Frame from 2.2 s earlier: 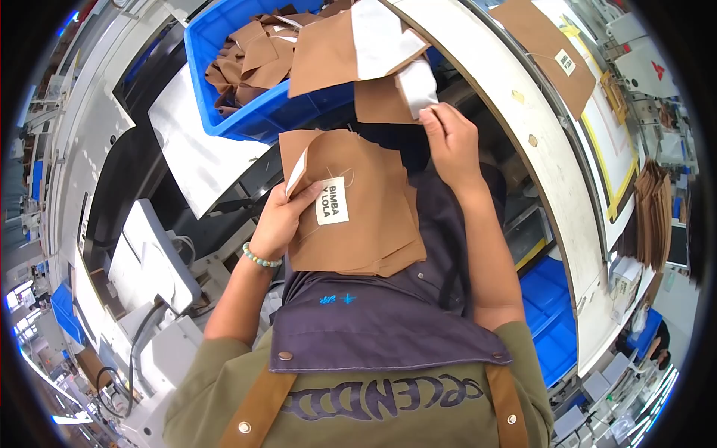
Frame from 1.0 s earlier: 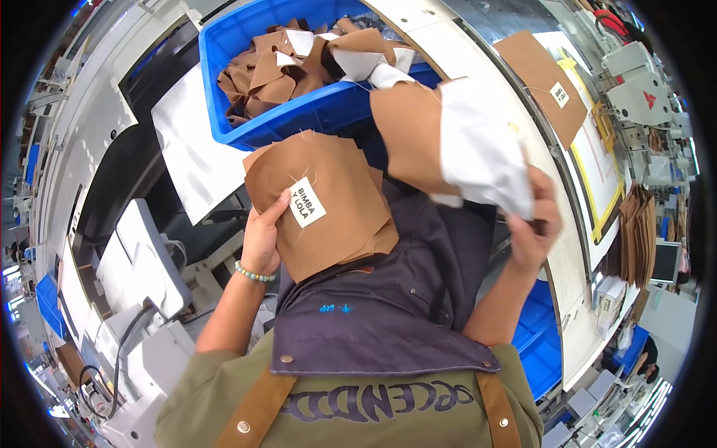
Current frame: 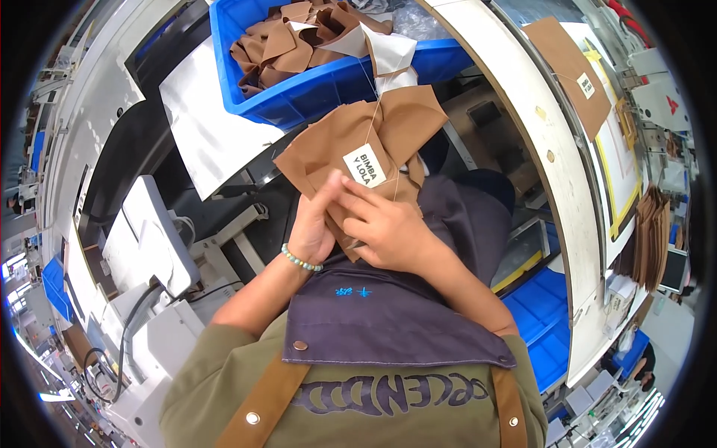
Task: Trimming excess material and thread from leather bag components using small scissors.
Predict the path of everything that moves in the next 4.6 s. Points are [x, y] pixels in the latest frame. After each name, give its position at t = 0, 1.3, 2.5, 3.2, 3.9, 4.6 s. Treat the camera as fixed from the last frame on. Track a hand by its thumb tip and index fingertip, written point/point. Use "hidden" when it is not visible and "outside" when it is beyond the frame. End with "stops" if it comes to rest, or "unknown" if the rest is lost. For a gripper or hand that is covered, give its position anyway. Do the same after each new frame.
stack of brown labeled bag panels: [342, 174] [306, 195] [316, 184] [316, 187] [359, 199] [332, 183]
small thread snips: hidden hidden [466, 171] [447, 124] [410, 165] hidden
brown bag panel with white backing: [356, 155] [306, 173] [308, 166] [300, 172] [354, 183] hidden
brown bag panel with white backing: [403, 95] [403, 95] [403, 95] [403, 95] [426, 157] [338, 175]
left hand: [318, 169]/[339, 160] [282, 180]/[284, 169] [269, 170]/[273, 159] [277, 173]/[287, 164] [343, 177]/[356, 171] [312, 168]/[316, 160]
right hand: [354, 242]/[358, 230] [344, 168]/[341, 166] [469, 149]/[470, 140] [454, 161]/[448, 141] [446, 211]/[460, 217] [394, 216]/[398, 199]

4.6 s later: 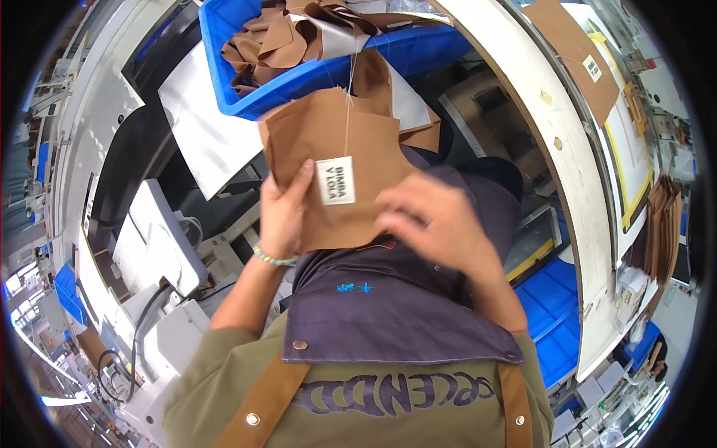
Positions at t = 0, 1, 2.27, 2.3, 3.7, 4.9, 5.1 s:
stack of brown labeled bag panels: [330, 179] [285, 200] [298, 188] [299, 189] [274, 206] [259, 171] [250, 167]
small thread snips: hidden [364, 128] [651, 318] [652, 315] [294, 215] hidden hidden
brown bag panel with white backing: [336, 170] [293, 201] [298, 183] [300, 184] hidden hidden hidden
brown bag panel with white backing: [392, 99] [338, 71] [620, 204] [611, 202] [309, 131] [262, 156] [253, 153]
left hand: [309, 165]/[313, 156] [252, 191]/[254, 168] [271, 189]/[273, 161] [276, 188]/[278, 159] [267, 210]/[290, 184] [233, 180]/[229, 161] [222, 181]/[218, 164]
right hand: [394, 212]/[399, 194] [366, 126]/[377, 128] [666, 279]/[665, 266] [666, 280]/[664, 267] [304, 210]/[294, 189] [324, 158]/[324, 165] [340, 151]/[340, 150]

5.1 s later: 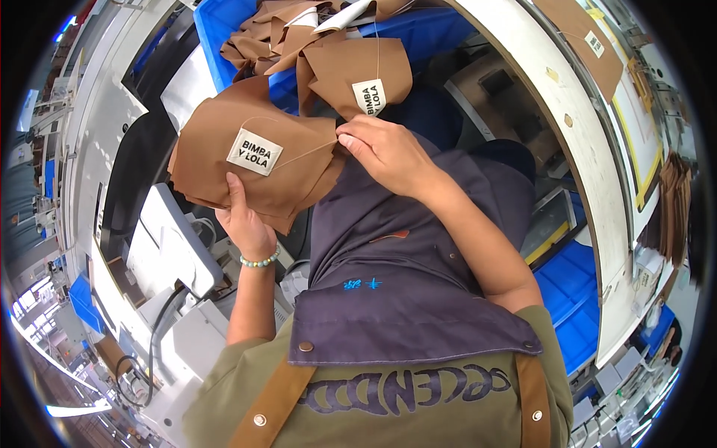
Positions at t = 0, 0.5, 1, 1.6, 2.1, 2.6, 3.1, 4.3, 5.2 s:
stack of brown labeled bag panels: [258, 162] [259, 163] [273, 166] [277, 170] [341, 139] [394, 189] [386, 185] [287, 173] [294, 173]
small thread snips: hidden [345, 137] [412, 115] [548, 150] [483, 135] [376, 125] [408, 175] hidden hidden
brown bag panel with white backing: [260, 149] [261, 150] [267, 152] [273, 157] [345, 136] hidden hidden hidden hidden
brown bag panel with white backing: [356, 76] [356, 76] [366, 87] [455, 77] [560, 205] [363, 118] [338, 95] [287, 156] [287, 159]
brown bag panel with white backing: hidden hidden hidden hidden [391, 26] [391, 26] [391, 26] [391, 26] [411, 149]
left hand: [230, 178]/[225, 162] [232, 181]/[225, 166] [239, 175]/[242, 161] [243, 172]/[250, 155] [324, 161]/[316, 137] [366, 153]/[378, 138] [356, 143]/[367, 129] [269, 171]/[271, 158] [269, 173]/[271, 160]
right hand: [347, 139]/[347, 139] [349, 140]/[358, 138] [391, 114]/[397, 96] [529, 124]/[529, 123] [535, 247]/[559, 233] [368, 94]/[350, 83] [400, 156]/[396, 134] [370, 179]/[372, 175] [431, 118]/[448, 107]

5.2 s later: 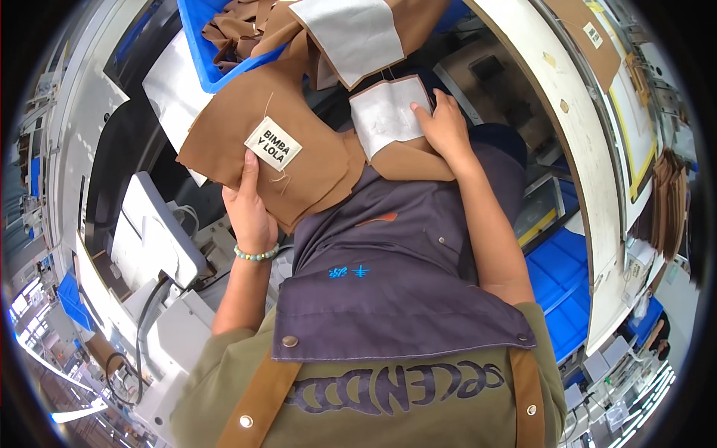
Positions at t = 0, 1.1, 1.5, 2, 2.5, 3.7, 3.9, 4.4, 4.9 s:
stack of brown labeled bag panels: [274, 155] [372, 208] [382, 208] [397, 200] [399, 199] [402, 182] [405, 183] [400, 182] [391, 179]
small thread snips: hidden [351, 208] [363, 174] [376, 139] [386, 111] [410, 52] [415, 41] [394, 69] [387, 65]
brown bag panel with white backing: [398, 129] [388, 164] [387, 169] [398, 158] [397, 161] [395, 156] [396, 158] [394, 162] [382, 155]
brown bag panel with white backing: [364, 36] [364, 36] [364, 36] [364, 36] [364, 36] [357, 53] [375, 48] [359, 36] [359, 36]
left hand: [247, 155]/[250, 142] [341, 146]/[371, 146] [378, 162]/[385, 156] [393, 159]/[399, 159] [394, 158]/[400, 159] [391, 165]/[400, 161] [393, 164]/[401, 160] [392, 165]/[398, 163] [381, 164]/[389, 161]
right hand: [419, 98]/[437, 88] [391, 219]/[392, 218] [396, 152]/[394, 139] [396, 126]/[408, 129] [385, 115]/[404, 110] [370, 37]/[354, 32] [400, 41]/[389, 31] [367, 73]/[393, 58] [368, 64]/[383, 61]

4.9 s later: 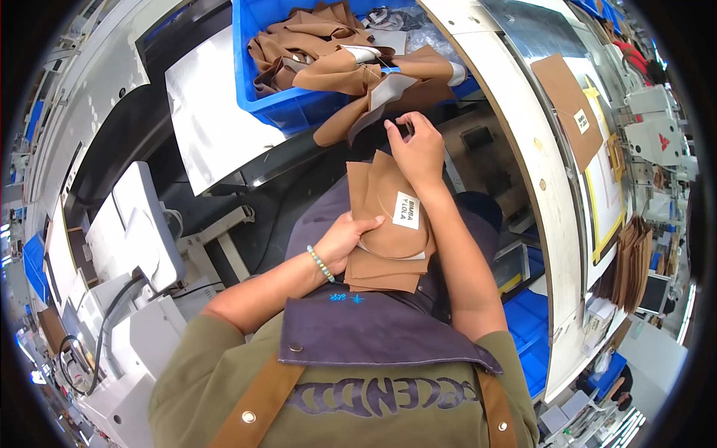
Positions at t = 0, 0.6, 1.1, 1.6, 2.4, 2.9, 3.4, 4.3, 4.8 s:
stack of brown labeled bag panels: [388, 230] [380, 221] [396, 208] [354, 194] [363, 212] [369, 248] [366, 231] [361, 230] [358, 229]
small thread snips: [404, 130] [455, 144] [495, 167] [551, 206] [460, 159] [421, 144] hidden hidden [407, 159]
brown bag panel with white backing: [397, 209] [385, 201] [400, 188] [360, 178] hidden hidden hidden hidden hidden
brown bag panel with white backing: [387, 99] [425, 123] [538, 162] [501, 166] [366, 218] [386, 206] [385, 184] [373, 223] [372, 223]
left hand: [383, 215]/[388, 214] [369, 210]/[376, 207] [385, 194]/[390, 187] [339, 191]/[342, 181] [345, 194]/[368, 197] [352, 221]/[361, 212] [349, 209]/[357, 204] [342, 215]/[346, 214] [338, 215]/[341, 213]
right hand: [389, 125]/[402, 126] [441, 130]/[444, 125] [593, 184]/[586, 160] [548, 198]/[539, 180] [430, 145]/[420, 125] [428, 159]/[438, 156] [380, 201]/[403, 154] [382, 182]/[372, 158] [416, 161]/[423, 154]

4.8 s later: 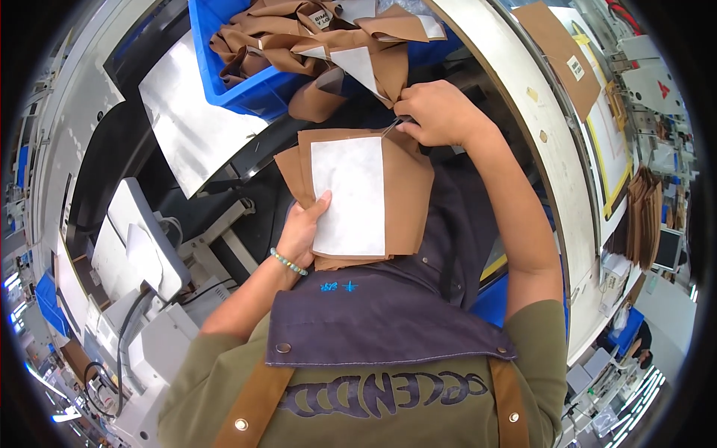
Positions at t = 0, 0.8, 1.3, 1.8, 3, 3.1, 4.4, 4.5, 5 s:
stack of brown labeled bag panels: [353, 205] [359, 201] [361, 189] [357, 196] [568, 345] [564, 366] hidden hidden hidden
small thread snips: [394, 124] [379, 248] [503, 216] [359, 131] hidden hidden [456, 155] [445, 150] hidden
brown bag panel with white backing: [365, 196] [372, 187] [543, 298] [377, 186] hidden hidden hidden hidden hidden
brown bag panel with white backing: [317, 97] [317, 97] [317, 97] [317, 97] [317, 97] [317, 97] [317, 97] [317, 97] [345, 124]
left hand: [329, 193]/[333, 190] [319, 178]/[340, 182] [321, 173]/[341, 175] [319, 165]/[343, 169] [584, 330]/[591, 316] [579, 350]/[586, 339] [343, 170]/[337, 148] [337, 127]/[297, 109] [345, 136]/[341, 134]
right hand: [403, 126]/[410, 117] [367, 250]/[363, 233] [544, 193]/[527, 197] [362, 131]/[365, 129] [412, 139]/[410, 142] [409, 137]/[406, 139] [446, 151]/[437, 150] [438, 149]/[430, 149] [374, 118]/[397, 80]

